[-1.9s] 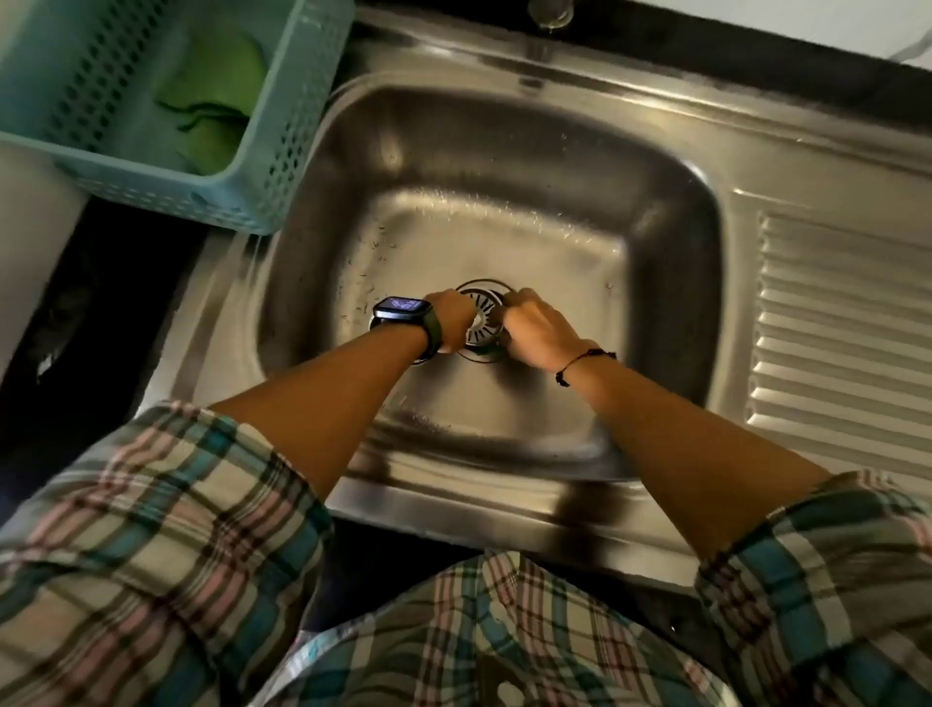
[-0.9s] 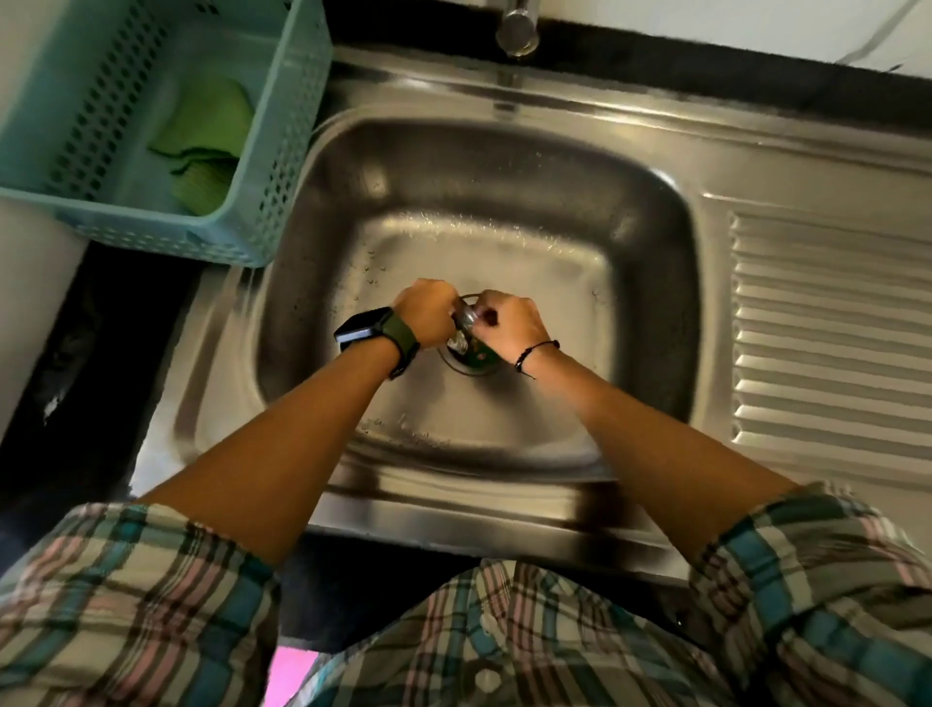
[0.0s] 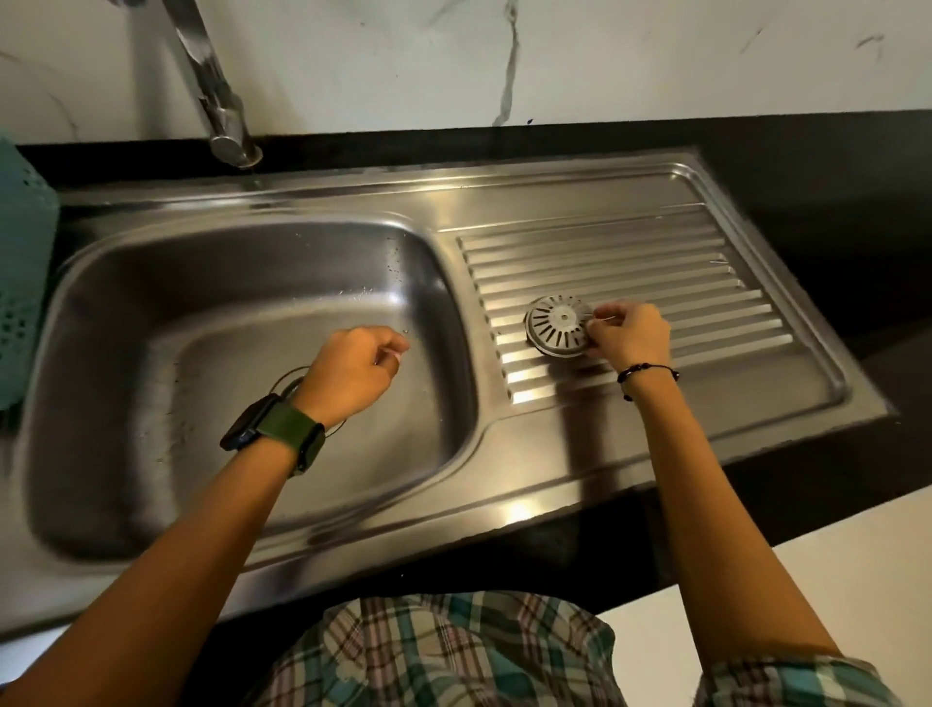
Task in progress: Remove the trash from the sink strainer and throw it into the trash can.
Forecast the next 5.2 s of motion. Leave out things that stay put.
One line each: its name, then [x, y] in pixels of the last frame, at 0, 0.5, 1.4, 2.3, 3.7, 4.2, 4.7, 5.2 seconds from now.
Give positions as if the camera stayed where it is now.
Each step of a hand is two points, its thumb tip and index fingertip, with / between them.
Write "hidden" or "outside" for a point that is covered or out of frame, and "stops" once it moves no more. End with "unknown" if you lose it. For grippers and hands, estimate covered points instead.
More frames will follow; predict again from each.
green and white wrapper scraps: [319, 401] [319, 401] [305, 400] [201, 376] [213, 349] [210, 358] [215, 363] [219, 359]
left hand: [391, 349]/[407, 339] [286, 365]/[300, 361] [243, 384]/[257, 380] [209, 382]/[198, 374] [236, 345]/[231, 342] [222, 358]/[221, 352] [227, 364]/[223, 356] [237, 356]/[236, 351]
right hand: [591, 327]/[592, 316] [402, 319]/[390, 317] [333, 399]/[333, 390] [289, 411]/[296, 410] [246, 349]/[239, 333] [333, 420]/[323, 408] [301, 352]/[287, 349] [250, 342]/[252, 342]

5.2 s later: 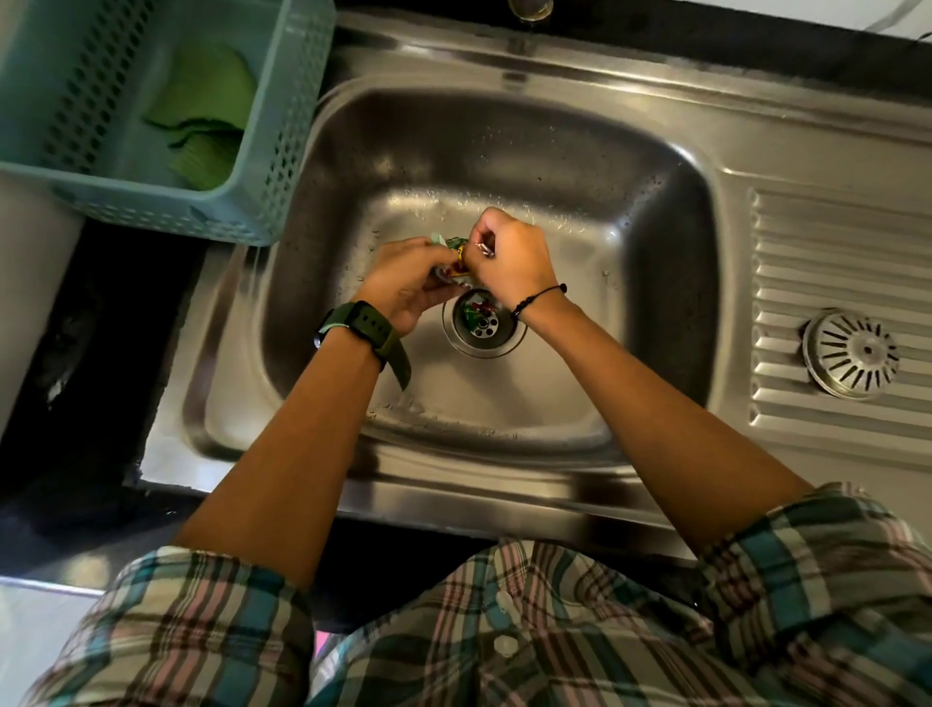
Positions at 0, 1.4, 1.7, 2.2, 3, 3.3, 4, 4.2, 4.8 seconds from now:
green and white wrapper scraps: [454, 259] [460, 268] [446, 250] [433, 255] [455, 251] [449, 244] [435, 253] [433, 254] [440, 260]
left hand: [458, 257]/[462, 251] [455, 272]/[460, 261] [450, 257]/[456, 250] [425, 263]/[429, 248] [447, 265]/[452, 250] [455, 245]/[465, 239] [426, 260]/[428, 249] [424, 260]/[425, 250] [431, 266]/[433, 256]
right hand: [473, 244]/[472, 243] [470, 259]/[466, 256] [448, 259]/[463, 249] [483, 304]/[481, 295] [473, 237]/[473, 236] [467, 235]/[460, 239] [473, 312]/[472, 310] [478, 315]/[475, 311] [468, 307]/[471, 308]

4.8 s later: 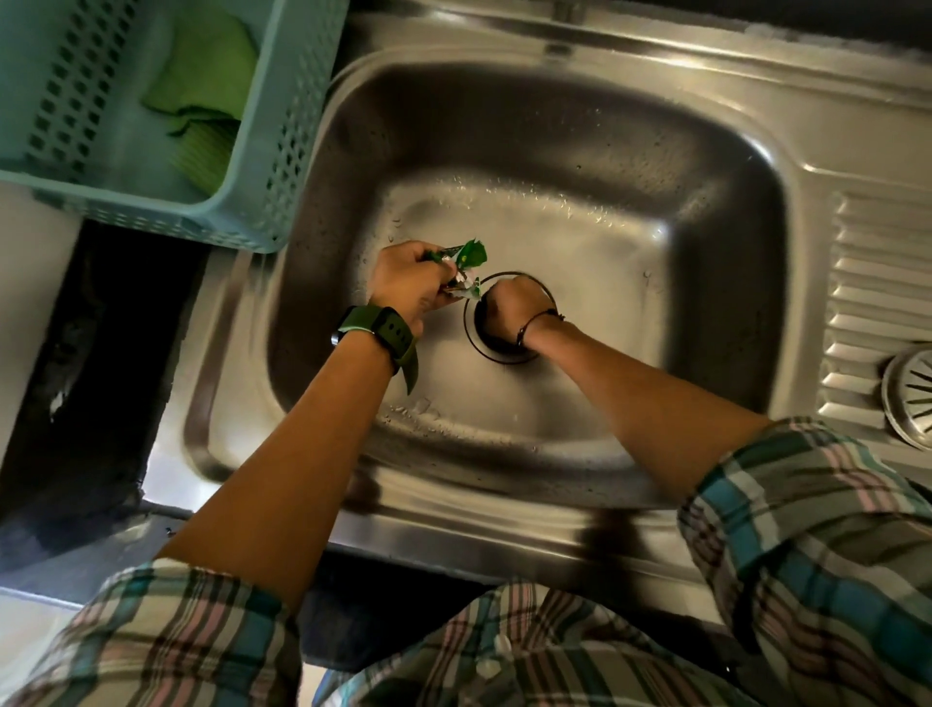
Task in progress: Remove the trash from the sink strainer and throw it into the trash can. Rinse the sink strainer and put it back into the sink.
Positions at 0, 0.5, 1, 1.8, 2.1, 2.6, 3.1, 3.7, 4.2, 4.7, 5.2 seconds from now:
round metal sink strainer: [912, 396] [912, 396] [912, 396] [912, 396] [912, 396] [912, 396] [912, 396] [912, 396] [912, 396] [913, 375] [762, 315]
green and white wrapper scraps: [463, 264] [464, 259] [323, 334] outside [315, 622] [292, 621] hidden hidden hidden hidden hidden
left hand: [453, 268]/[456, 258] [471, 263]/[479, 256] [326, 348]/[321, 319] outside [323, 625]/[328, 620] [295, 641]/[304, 630] outside [524, 384]/[532, 324] [751, 384]/[822, 402] [883, 396]/outside [720, 321]/[750, 260]
right hand: [492, 307]/[495, 307] [493, 257]/[475, 254] [347, 338]/[339, 278] outside [326, 607]/[317, 605] [309, 589]/[301, 581] [179, 692]/[154, 679] [547, 392]/[502, 361] [790, 377]/[759, 348] [873, 396]/outside [780, 337]/[809, 266]

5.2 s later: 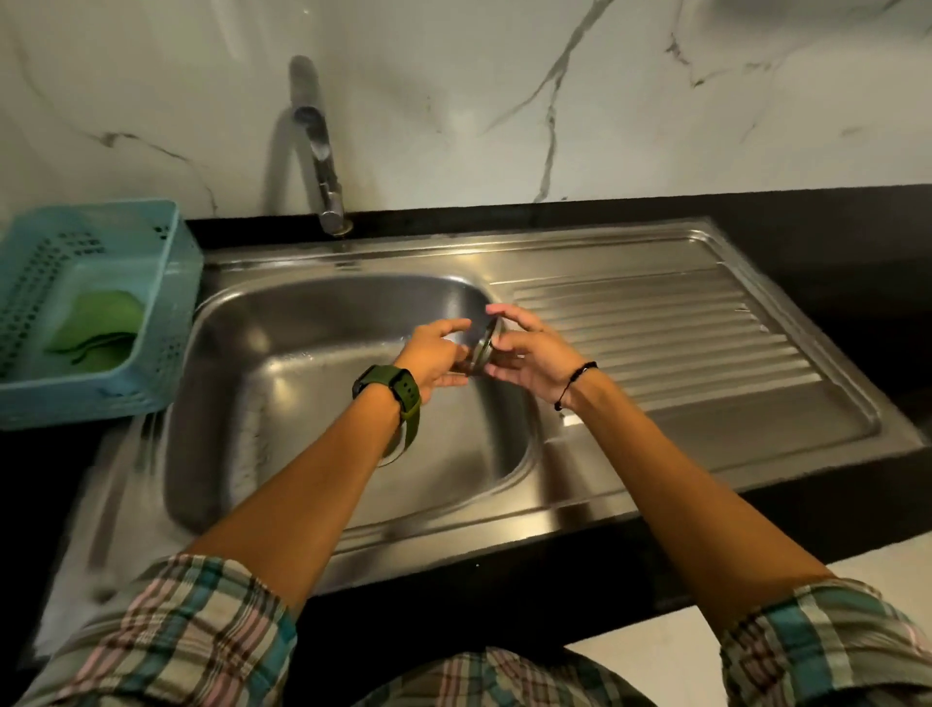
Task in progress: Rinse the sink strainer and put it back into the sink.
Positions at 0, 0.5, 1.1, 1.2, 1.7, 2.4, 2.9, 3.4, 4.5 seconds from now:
round metal sink strainer: [485, 344] [338, 394] [353, 367] [351, 364] [360, 354] [344, 324] [345, 294] [336, 307] [333, 306]
left hand: [466, 354]/[470, 323] [314, 406]/[320, 403] [333, 387]/[336, 376] [330, 384]/[335, 374] [341, 376]/[346, 365] [342, 342]/[341, 333] [335, 289]/[346, 283] [332, 292]/[345, 291] [338, 305]/[348, 286]
right hand: [491, 347]/[481, 311] [370, 399]/[349, 371] [319, 182]/[341, 191] [328, 186]/[341, 190] [303, 194]/[330, 210] [353, 329]/[349, 328] [360, 336]/[331, 303] [353, 328]/[333, 317] [332, 298]/[319, 281]

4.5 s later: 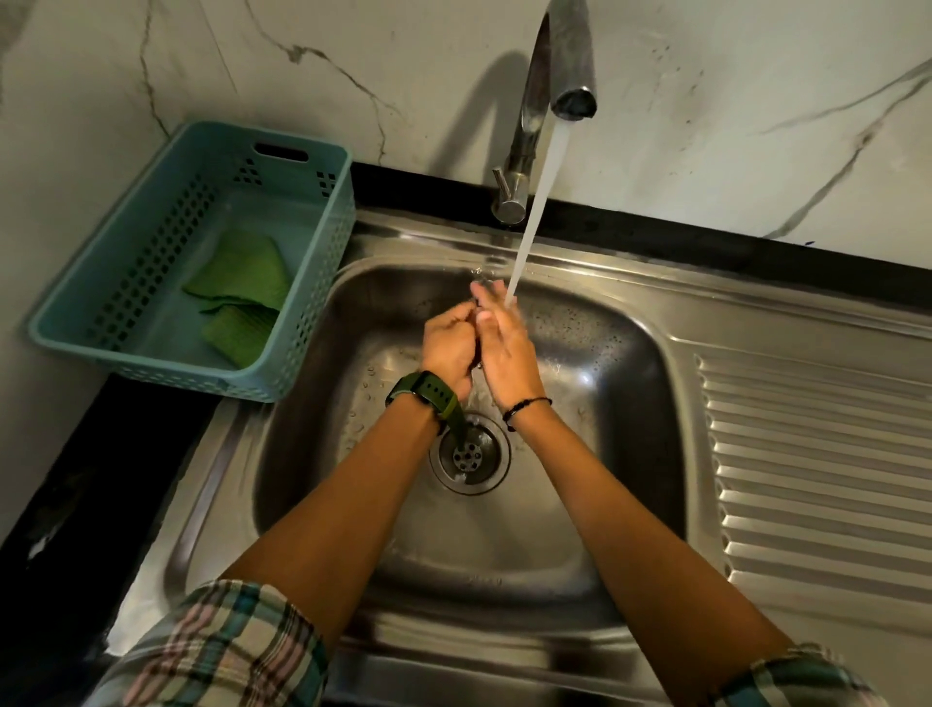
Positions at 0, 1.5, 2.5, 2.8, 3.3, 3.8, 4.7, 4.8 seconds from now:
round metal sink strainer: [479, 324] [504, 328] [480, 390] [469, 445] [464, 457] stops
left hand: [482, 319]/[500, 300] [476, 337]/[501, 332] [464, 382]/[472, 369] [457, 433]/[466, 424] [458, 436]/[456, 432] [455, 430]/[459, 421] [457, 423]/[470, 414] [469, 413]/[476, 405]
right hand: [480, 312]/[469, 284] [522, 282]/[495, 300] [485, 352]/[468, 367] [499, 367]/[467, 375] [490, 379]/[462, 386] [496, 367]/[473, 374] [507, 369]/[477, 372] [510, 366]/[481, 375]

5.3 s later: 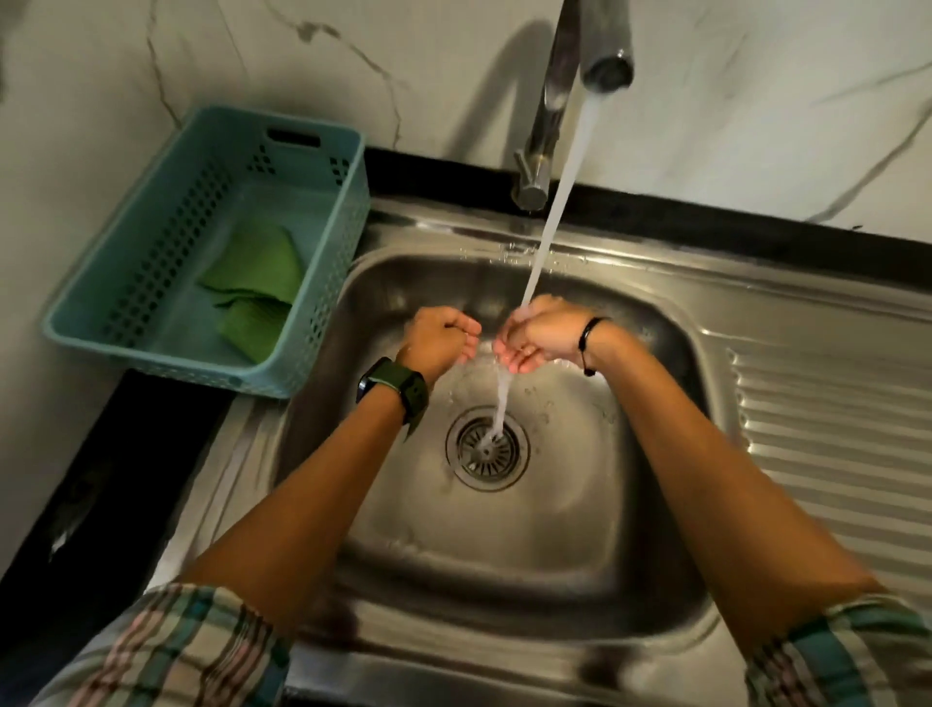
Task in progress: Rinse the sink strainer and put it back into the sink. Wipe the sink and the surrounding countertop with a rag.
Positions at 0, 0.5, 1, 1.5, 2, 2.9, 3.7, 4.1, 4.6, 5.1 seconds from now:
green cleaning cloth: [253, 286] [253, 286] [253, 286] [253, 286] [248, 311] [231, 380] [278, 592] [287, 582] [319, 616] [244, 453]
left hand: [456, 340]/[478, 333] [524, 159]/[550, 147] [545, 302]/[562, 265] [225, 383]/[282, 324] [147, 366]/[182, 325] [133, 440]/[111, 390] [218, 642]/[230, 618] [184, 625]/[171, 552] [188, 588]/[148, 530] [195, 574]/[141, 530]
right hand: [503, 342]/[494, 354] [507, 285]/[502, 320] [605, 293]/[616, 300] [339, 259]/[296, 259] [245, 289]/[257, 274] [178, 316]/[117, 304] [258, 652]/[228, 580] [250, 638]/[219, 564] [287, 678]/[236, 625] [175, 529]/[199, 446]

